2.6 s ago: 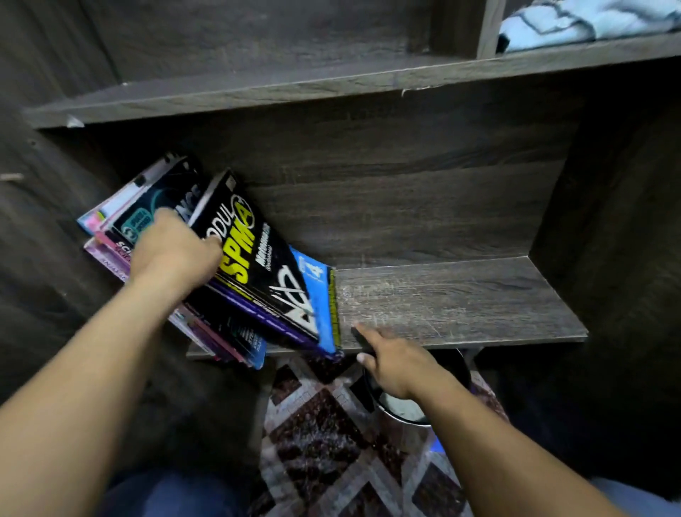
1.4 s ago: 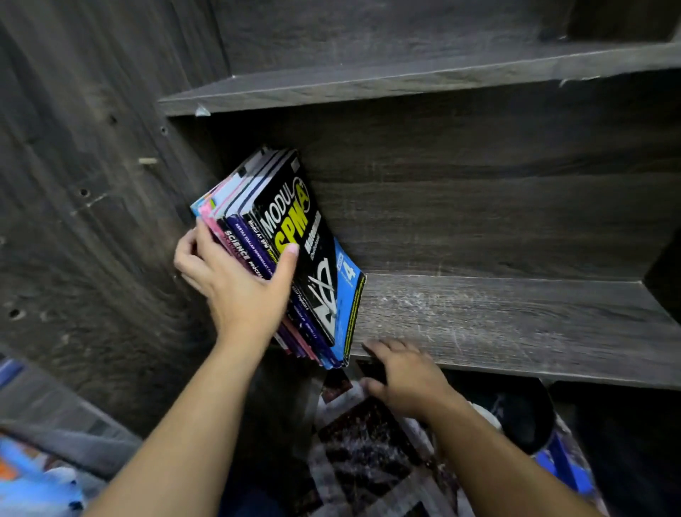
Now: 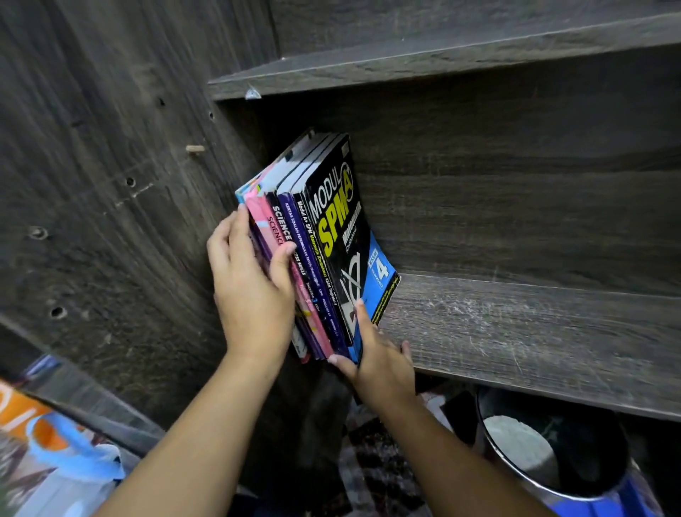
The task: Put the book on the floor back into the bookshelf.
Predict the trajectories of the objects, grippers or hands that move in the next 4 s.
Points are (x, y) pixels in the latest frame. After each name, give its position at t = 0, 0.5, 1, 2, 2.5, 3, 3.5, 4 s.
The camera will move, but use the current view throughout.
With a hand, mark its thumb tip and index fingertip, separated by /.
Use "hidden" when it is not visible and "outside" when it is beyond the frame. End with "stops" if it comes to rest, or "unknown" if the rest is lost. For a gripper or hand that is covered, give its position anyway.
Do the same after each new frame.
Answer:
bunch of workbooks with black Modul SPM cover: (322, 243) (323, 239) (324, 243) (334, 248) (391, 301) hidden hidden hidden
left hand: (283, 240)/(244, 205) (324, 263)/(257, 223) (334, 253)/(256, 204) (323, 246)/(268, 193) outside/(650, 425) outside outside outside
right hand: (327, 351)/(364, 297) (335, 358)/(358, 292) (380, 359)/(383, 316) (395, 374)/(396, 325) outside outside outside outside

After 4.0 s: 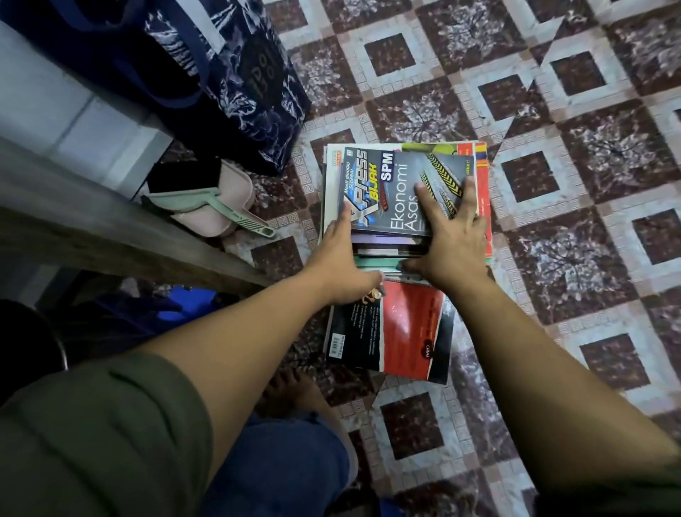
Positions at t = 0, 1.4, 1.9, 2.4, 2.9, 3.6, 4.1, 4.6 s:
bunch of books with grey Ekonomi Asas cover: (406, 198) (387, 331) stops
bunch of books with Ekonomi Malaysia cover: (410, 213) (410, 213) (407, 203) (408, 203) (413, 198) (453, 399) hidden hidden
left hand: (382, 275)/(344, 199) (349, 286)/(358, 251) (355, 264)/(362, 230) (345, 245)/(361, 212) (335, 243)/(353, 215) (335, 311)/(358, 275) unknown
right hand: (402, 264)/(420, 182) (423, 276)/(432, 238) (393, 271)/(389, 210) (400, 276)/(389, 211) (399, 252)/(398, 214) (443, 371)/(434, 314) unknown

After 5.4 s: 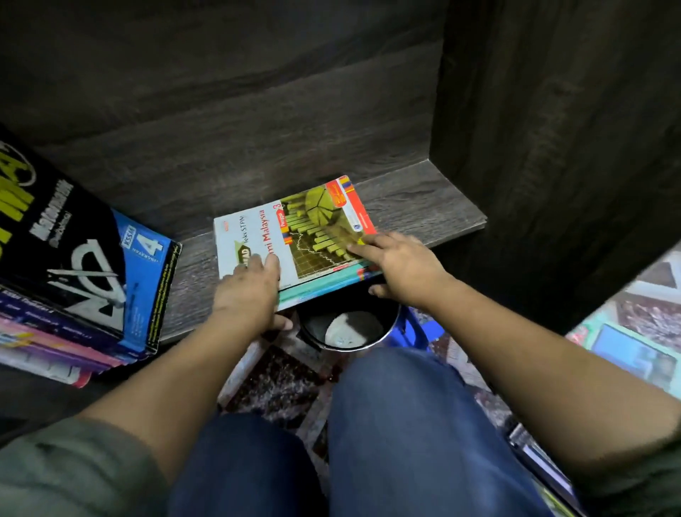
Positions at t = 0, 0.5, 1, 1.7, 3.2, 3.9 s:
bunch of books with Ekonomi Malaysia cover: (298, 241) (277, 241) stops
light green OMG M 7.0 book: (633, 357) (633, 357) (633, 357) (645, 379) (520, 285) (296, 239)
dark green book: hidden hidden hidden hidden (536, 333) (315, 290)
left hand: (294, 324)/(271, 272) (617, 376)/(631, 353) (572, 331)/(567, 332) (574, 329)/(572, 331) (438, 274)/(450, 262) (295, 313)/(277, 262)
right hand: (368, 290)/(348, 240) (610, 427)/(604, 399) (621, 427)/(621, 396) (611, 411)/(621, 376) (554, 315)/(535, 275) (347, 283)/(326, 245)

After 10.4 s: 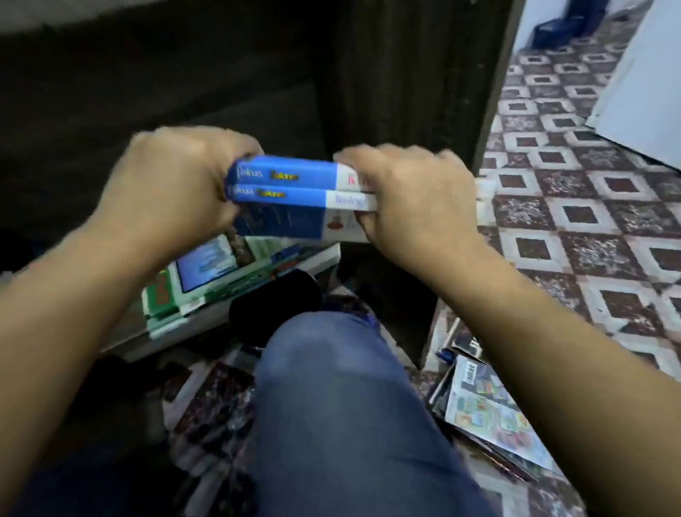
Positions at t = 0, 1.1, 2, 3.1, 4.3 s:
blue Fokus Kimia book: (346, 174) (177, 235) (167, 233) outside outside
blue Fokus Biology book: (340, 208) (201, 278) (95, 260) (95, 260) (164, 243)
left hand: (249, 198)/(255, 174) (188, 302)/(160, 258) outside outside outside
right hand: (359, 198)/(343, 166) (195, 296)/(191, 238) (152, 304)/(147, 263) outside (156, 290)/(150, 262)

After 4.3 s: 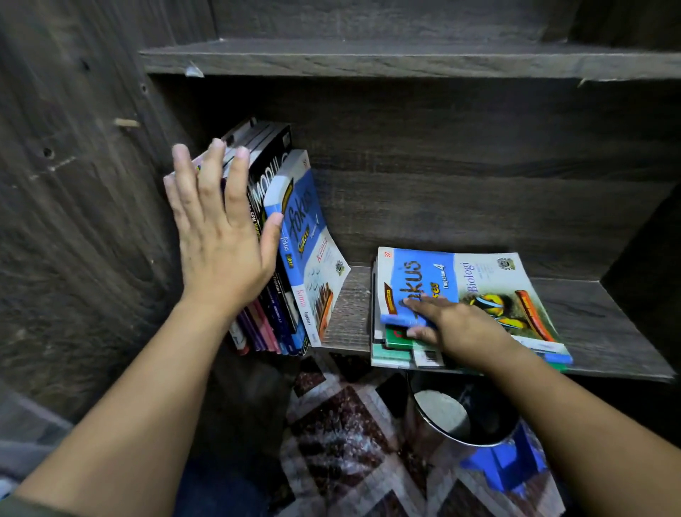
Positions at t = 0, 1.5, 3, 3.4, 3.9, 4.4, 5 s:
light green OMG M 7.0 book: (426, 343) (469, 303) (505, 308) (506, 308) (425, 260) (320, 222) (330, 255)
dark green book: (468, 367) (468, 367) (468, 367) (468, 367) (468, 367) (468, 367) (524, 325)
blue Fokus Biology book: (466, 298) (319, 252) stops
left hand: (273, 209)/(231, 149) (257, 199)/(240, 167) (260, 201)/(241, 168) (263, 200)/(242, 167) (261, 193)/(244, 168) (241, 195)/(244, 163) (252, 196)/(244, 165)
right hand: (407, 325)/(404, 291) (415, 349)/(408, 305) (414, 382)/(393, 342) (439, 343)/(439, 307) (416, 244)/(397, 200) (295, 235)/(290, 198) (447, 363)/(442, 320)

